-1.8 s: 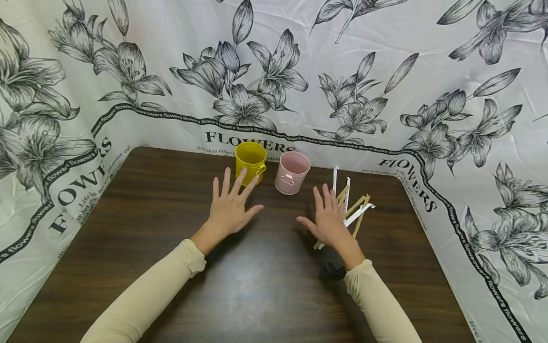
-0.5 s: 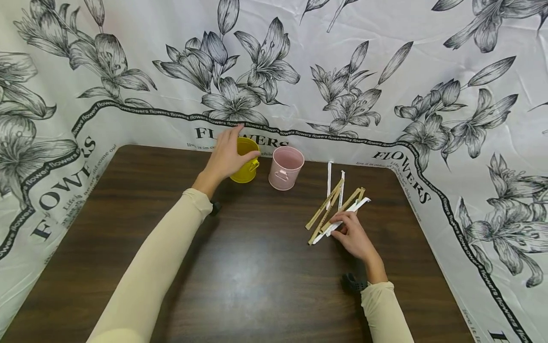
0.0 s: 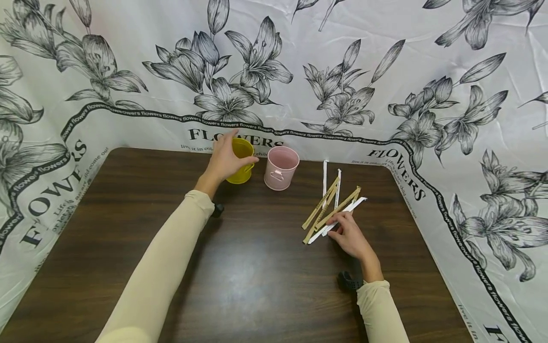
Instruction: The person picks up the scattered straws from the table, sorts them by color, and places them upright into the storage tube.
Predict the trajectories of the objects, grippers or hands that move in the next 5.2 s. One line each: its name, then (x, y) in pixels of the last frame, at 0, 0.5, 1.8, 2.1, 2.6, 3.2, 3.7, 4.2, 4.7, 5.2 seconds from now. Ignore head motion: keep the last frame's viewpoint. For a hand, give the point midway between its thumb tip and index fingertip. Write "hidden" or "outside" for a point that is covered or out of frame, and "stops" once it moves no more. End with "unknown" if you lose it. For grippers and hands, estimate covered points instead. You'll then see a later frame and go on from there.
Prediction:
white wrapped straw: (345, 216) (350, 221) (345, 214) (340, 205) (315, 182) (296, 147) (273, 133) (262, 143) (251, 153) (251, 153)
right hand: (323, 230) (319, 232) (319, 210) (318, 196) (309, 169) (312, 131) (283, 117) (270, 125) (275, 138) (298, 178)

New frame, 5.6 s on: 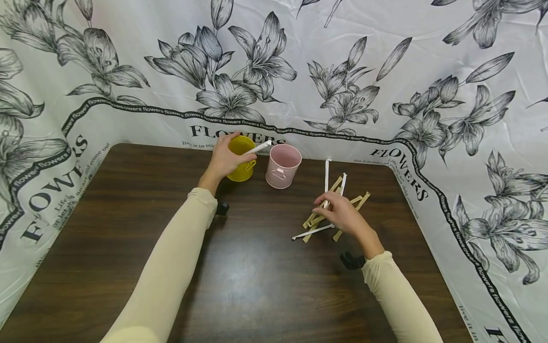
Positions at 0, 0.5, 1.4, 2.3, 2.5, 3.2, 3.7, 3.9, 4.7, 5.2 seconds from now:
white wrapped straw: (321, 229) (321, 229) (321, 222) (311, 166) (306, 149) (270, 137) (264, 144) (256, 149) stops
right hand: (309, 208) (311, 227) (309, 226) (308, 164) (305, 147) (270, 133) (262, 136) (264, 139) (318, 175) (336, 201)

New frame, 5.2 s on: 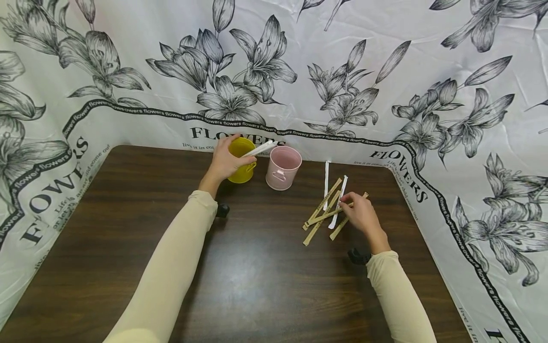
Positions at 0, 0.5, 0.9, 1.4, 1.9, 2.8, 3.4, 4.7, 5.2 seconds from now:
white wrapped straw: (339, 202) (339, 202) (337, 201) (346, 186) (354, 169) (305, 140) (273, 145) (262, 148) (258, 150)
right hand: (336, 202) (334, 204) (335, 202) (340, 192) (340, 175) (290, 140) (257, 145) (260, 145) (281, 152)

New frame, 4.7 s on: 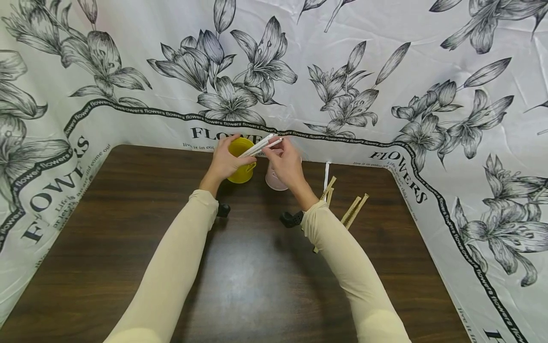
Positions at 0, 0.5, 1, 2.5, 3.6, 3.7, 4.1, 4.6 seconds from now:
white wrapped straw: (326, 184) (326, 184) (326, 184) (336, 188) (336, 181) (339, 180) (355, 168) (342, 157)
brown wrapped straw: (320, 204) (320, 204) (320, 204) (328, 207) (328, 209) stops
right hand: (261, 145) (281, 152) (318, 189) (329, 195) (327, 196) (329, 196) (328, 179) (310, 158)

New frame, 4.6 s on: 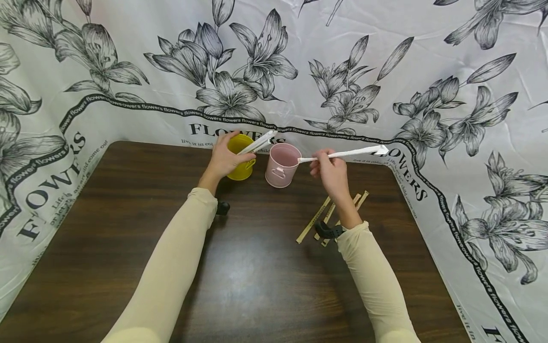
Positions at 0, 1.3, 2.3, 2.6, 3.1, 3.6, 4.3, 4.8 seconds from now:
white wrapped straw: (342, 154) (268, 142) (256, 146) stops
left hand: (241, 142) (241, 142) (241, 142) (241, 142) (239, 141) (239, 139) (295, 152) (289, 146)
right hand: (311, 156) (252, 143) (322, 182) (348, 210) (346, 217) (346, 215) stops

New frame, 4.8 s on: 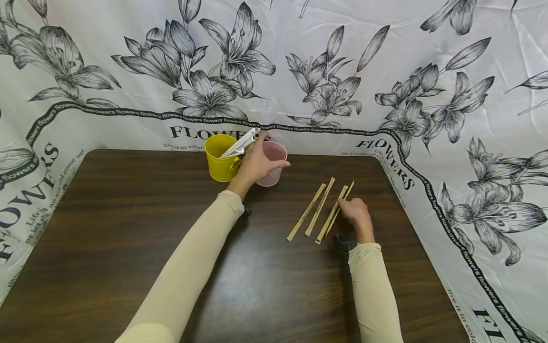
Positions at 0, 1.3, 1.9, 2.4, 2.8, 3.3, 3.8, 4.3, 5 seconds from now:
brown wrapped straw: (340, 209) (340, 166) (322, 131) (299, 139) (289, 155) stops
right hand: (338, 208) (332, 167) (309, 135) (291, 140) (291, 142) (320, 173) (332, 203) (328, 209) (333, 195)

